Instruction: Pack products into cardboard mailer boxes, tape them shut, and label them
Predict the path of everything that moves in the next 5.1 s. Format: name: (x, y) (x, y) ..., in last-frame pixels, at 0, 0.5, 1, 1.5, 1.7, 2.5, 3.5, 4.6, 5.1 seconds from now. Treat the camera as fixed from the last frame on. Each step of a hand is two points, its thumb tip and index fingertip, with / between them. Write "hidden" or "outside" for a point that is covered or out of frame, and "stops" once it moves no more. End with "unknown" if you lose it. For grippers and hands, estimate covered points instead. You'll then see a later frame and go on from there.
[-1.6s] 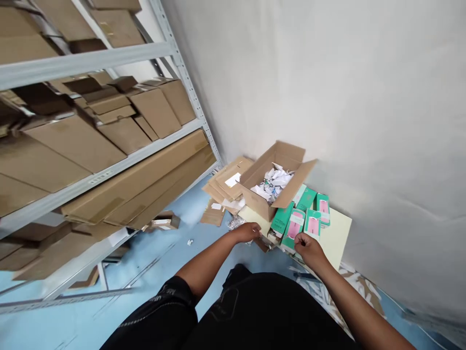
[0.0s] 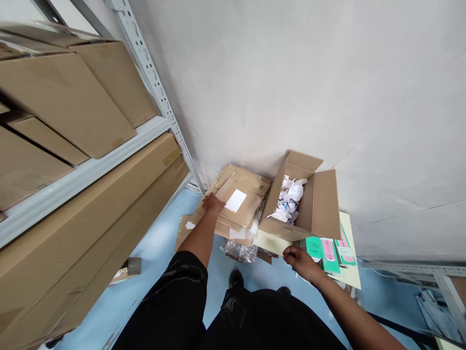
brown cardboard mailer box with white label: (237, 199) (237, 206) (236, 197) (239, 194) (238, 198) (249, 183) (234, 174) outside outside
left hand: (226, 205)/(215, 196) (219, 209)/(219, 205) (214, 197)/(215, 192) (217, 190)/(216, 189) (218, 188)/(216, 188) (221, 175)/(220, 175) (210, 169)/(213, 169) outside outside

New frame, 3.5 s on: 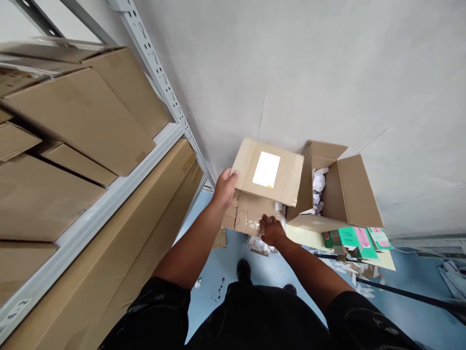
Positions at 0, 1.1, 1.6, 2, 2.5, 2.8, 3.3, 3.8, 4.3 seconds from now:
brown cardboard mailer box with white label: (268, 172) outside outside outside outside outside outside outside outside
left hand: (239, 170)/(240, 169) outside outside outside outside outside outside outside outside
right hand: (264, 237)/(261, 220) outside outside outside outside outside outside outside outside

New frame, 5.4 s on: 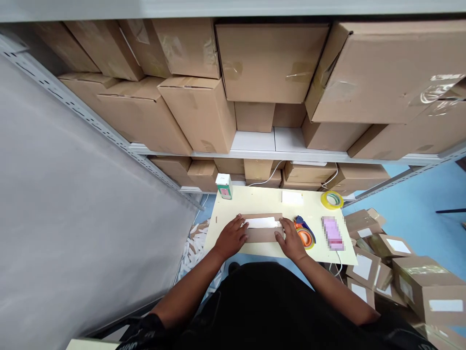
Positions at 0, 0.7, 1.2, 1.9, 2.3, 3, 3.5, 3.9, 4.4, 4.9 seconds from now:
brown cardboard mailer box with white label: (261, 228) (257, 221) (260, 221) (255, 223) (252, 224) (252, 225) (252, 224) (259, 226) (260, 224) (264, 224)
blue and orange tape dispenser: (304, 232) (304, 232) (300, 232) (263, 214) (261, 216) (258, 218) (263, 218) (264, 222) (262, 220) (273, 221)
left hand: (245, 235)/(249, 225) (248, 233)/(248, 217) (246, 225)/(252, 220) (248, 223)/(254, 222) (250, 210)/(253, 214) (250, 217)/(248, 217) (224, 216)/(226, 215) (241, 223)/(243, 223) (256, 236)/(251, 209) (258, 235)/(254, 210)
right hand: (277, 232)/(278, 218) (277, 228)/(278, 215) (304, 233)/(306, 231) (270, 221)/(265, 203) (268, 223)/(263, 206) (268, 225)/(263, 208) (276, 225)/(268, 207) (277, 227)/(268, 210) (272, 226)/(264, 210) (285, 228)/(276, 209)

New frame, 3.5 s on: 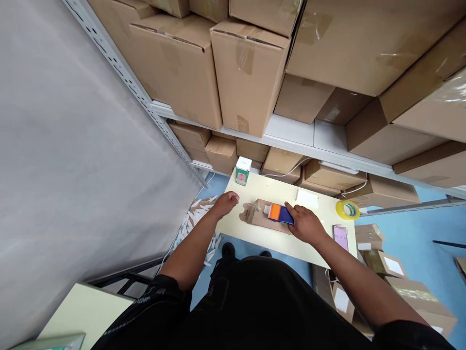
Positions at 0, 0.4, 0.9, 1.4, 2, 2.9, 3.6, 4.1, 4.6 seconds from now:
brown cardboard mailer box with white label: (265, 216) (268, 219) (272, 218) (276, 219) (278, 219) (280, 219) (279, 219) (277, 218) (275, 223)
blue and orange tape dispenser: (280, 214) (279, 217) (278, 216) (290, 219) (322, 230) (318, 254) (311, 236) (316, 239) (316, 239)
left hand: (238, 201)/(239, 201) (250, 211)/(252, 211) (265, 228)/(265, 201) (267, 228)/(267, 202) (266, 227)/(266, 202) (264, 222)/(265, 201) (262, 210)/(260, 207) (255, 228)/(257, 212) (259, 207)/(258, 210)
right hand: (291, 223)/(286, 203) (290, 225)/(284, 206) (286, 223)/(281, 205) (299, 228)/(293, 208) (332, 239)/(325, 219) (318, 250)/(314, 247) (308, 229)/(306, 227) (302, 226)/(294, 224) unknown

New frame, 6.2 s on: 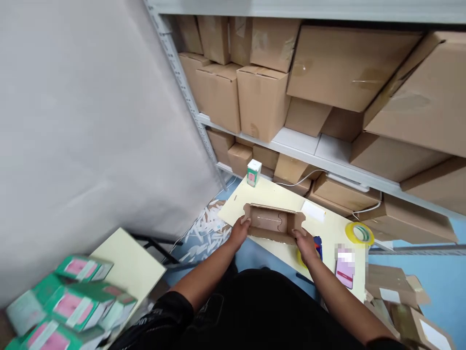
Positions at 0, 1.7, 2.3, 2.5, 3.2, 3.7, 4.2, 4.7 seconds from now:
brown cardboard mailer box with white label: (272, 224) outside (57, 319) (52, 326) outside outside outside outside
right hand: (293, 230)/(292, 225) (80, 315)/(108, 300) (63, 290)/(93, 279) (61, 299)/(93, 286) outside/(42, 346) outside/(37, 345) outside/(28, 347) outside/(50, 341)

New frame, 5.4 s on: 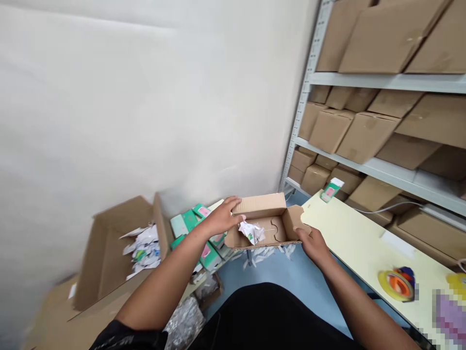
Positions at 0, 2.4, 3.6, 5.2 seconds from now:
brown cardboard mailer box with white label: (262, 223) (351, 219) (349, 218) (312, 211)
green and white product box: (331, 190) (333, 178) (346, 220) (313, 216)
wad of crumpled white paper: (252, 232) (344, 215) hidden hidden
left hand: (244, 216)/(243, 200) (328, 172)/(322, 169) (334, 209)/(332, 207) (283, 204)/(280, 203)
right hand: (296, 227)/(292, 230) (391, 239)/(388, 243) (363, 224)/(365, 232) (335, 210)/(339, 214)

